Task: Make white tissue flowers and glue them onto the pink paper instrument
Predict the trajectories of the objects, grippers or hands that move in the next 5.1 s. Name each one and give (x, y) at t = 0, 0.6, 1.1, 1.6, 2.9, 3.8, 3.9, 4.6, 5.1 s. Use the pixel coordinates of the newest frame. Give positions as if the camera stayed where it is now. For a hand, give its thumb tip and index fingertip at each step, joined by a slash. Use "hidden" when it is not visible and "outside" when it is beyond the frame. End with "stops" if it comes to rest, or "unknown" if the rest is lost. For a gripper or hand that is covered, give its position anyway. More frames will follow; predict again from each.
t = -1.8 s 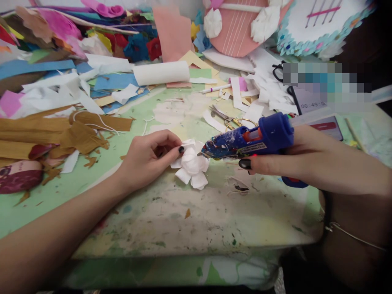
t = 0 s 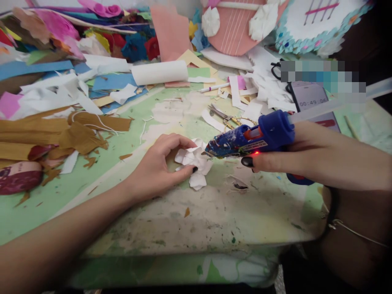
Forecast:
blue hot glue gun: (256, 139) (256, 136) (249, 135) (243, 137) (240, 136) (240, 136) (241, 136) (255, 134) (266, 140)
white tissue flower: (195, 163) (196, 165) (197, 168) (195, 168) (195, 168) (195, 168) (195, 168) (198, 170) (200, 170)
left hand: (190, 165)/(195, 148) (194, 163)/(197, 146) (187, 155)/(192, 144) (187, 150)/(189, 142) (187, 151)/(189, 143) (186, 151)/(187, 140) (186, 151)/(187, 140) (189, 159)/(190, 144) (203, 193)/(203, 151)
right hand: (248, 162)/(257, 161) (246, 160)/(264, 164) (239, 157)/(247, 161) (231, 160)/(232, 163) (231, 160)/(224, 155) (230, 160)/(221, 155) (230, 160)/(221, 155) (245, 161)/(236, 156) (262, 167)/(268, 173)

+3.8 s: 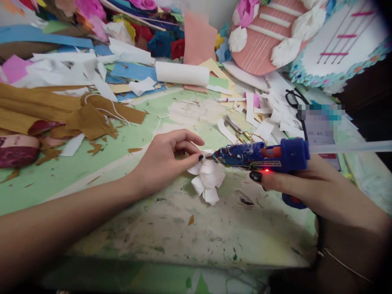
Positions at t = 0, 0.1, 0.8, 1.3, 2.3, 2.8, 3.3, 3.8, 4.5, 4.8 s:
blue hot glue gun: (267, 156) (268, 156) (286, 157) (293, 164) (293, 167) (295, 168) (298, 170) (304, 173) (294, 127) (255, 140)
white tissue flower: (208, 176) (208, 176) (211, 178) (214, 179) (214, 180) (214, 181) stops
left hand: (201, 157)/(204, 146) (201, 158)/(204, 147) (205, 166)/(207, 151) (212, 203)/(221, 161) (212, 189)/(222, 167) (211, 189)/(219, 173) (211, 188)/(225, 173) (208, 187)/(232, 172) (207, 187)/(227, 174) (206, 188)/(226, 176)
right hand: (252, 177)/(242, 169) (252, 177)/(243, 170) (270, 181)/(261, 174) (284, 190)/(287, 196) (287, 189)/(286, 190) (292, 195)/(290, 197) (293, 195)/(290, 199) (298, 198)/(283, 195) (279, 145)/(296, 140) (246, 159)/(260, 147)

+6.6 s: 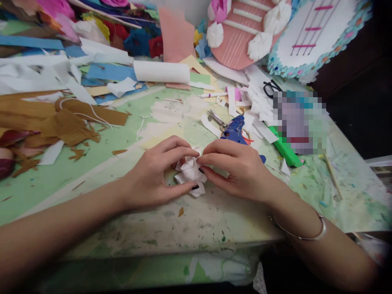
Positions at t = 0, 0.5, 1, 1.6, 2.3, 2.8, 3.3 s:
blue hot glue gun: (235, 131) (235, 131) (235, 136) (243, 129) (286, 105) (262, 130) (240, 152)
white tissue flower: (191, 171) (195, 171) (197, 171) (197, 173) (189, 164) stops
left hand: (195, 179)/(200, 157) (194, 178)/(206, 158) (193, 177)/(204, 162) (193, 179)/(208, 161) (191, 168)/(196, 150) stops
right hand: (207, 166)/(201, 169) (220, 149)/(216, 154) (235, 155)/(248, 145) (244, 143)/(251, 139) (257, 130)/(271, 129) unknown

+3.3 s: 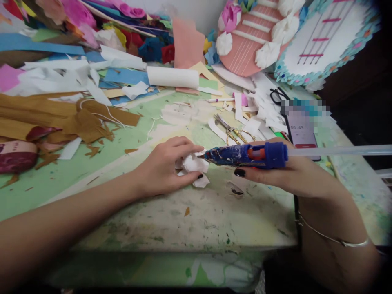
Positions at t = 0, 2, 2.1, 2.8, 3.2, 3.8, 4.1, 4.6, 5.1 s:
left hand: (198, 169)/(204, 151) (198, 169)/(206, 153) (198, 169)/(205, 153) (195, 162)/(194, 144) (181, 157)/(192, 158) (184, 159)/(194, 160) (181, 155)/(192, 153) (178, 144)/(189, 144) (183, 148)/(189, 140)
right hand: (238, 174)/(242, 177) (239, 175)/(251, 176) (238, 175)/(248, 178) (235, 176)/(242, 177) (235, 176)/(245, 177) stops

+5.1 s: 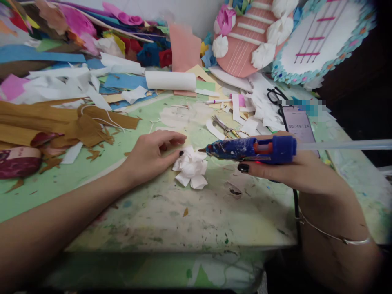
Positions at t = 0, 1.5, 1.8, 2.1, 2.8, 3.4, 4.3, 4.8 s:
white tissue flower: (191, 167) (189, 159) (191, 158) (194, 159) (197, 159) (197, 159) (191, 160) (191, 161)
left hand: (181, 150)/(187, 141) (181, 146)/(188, 142) (191, 152)/(191, 132) (196, 171)/(195, 134) (195, 170)/(200, 141) (195, 171)/(202, 147) (200, 169)/(200, 140) (202, 170)/(199, 148)

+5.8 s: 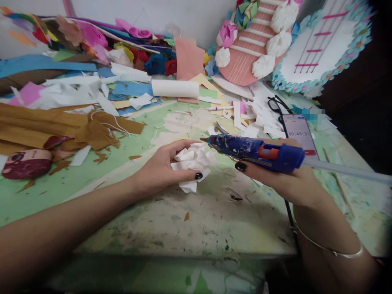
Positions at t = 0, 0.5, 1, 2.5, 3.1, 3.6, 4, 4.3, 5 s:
blue hot glue gun: (256, 152) (273, 138) (230, 144) (233, 138) stops
white tissue flower: (193, 165) (188, 161) (189, 158) (195, 173) (198, 171) (196, 173) stops
left hand: (204, 173)/(204, 146) (202, 170)/(197, 148) (196, 167)/(194, 143) (202, 179)/(208, 156) (205, 180)/(205, 151) (203, 180)/(208, 157) (203, 179)/(207, 159) stops
right hand: (236, 167)/(254, 173) (246, 153)/(249, 155) (230, 161)/(239, 148) (217, 165)/(216, 170) (226, 160)/(219, 163) (220, 163)/(215, 168) (221, 164)/(216, 168) (222, 163)/(216, 168) (220, 167)/(215, 168)

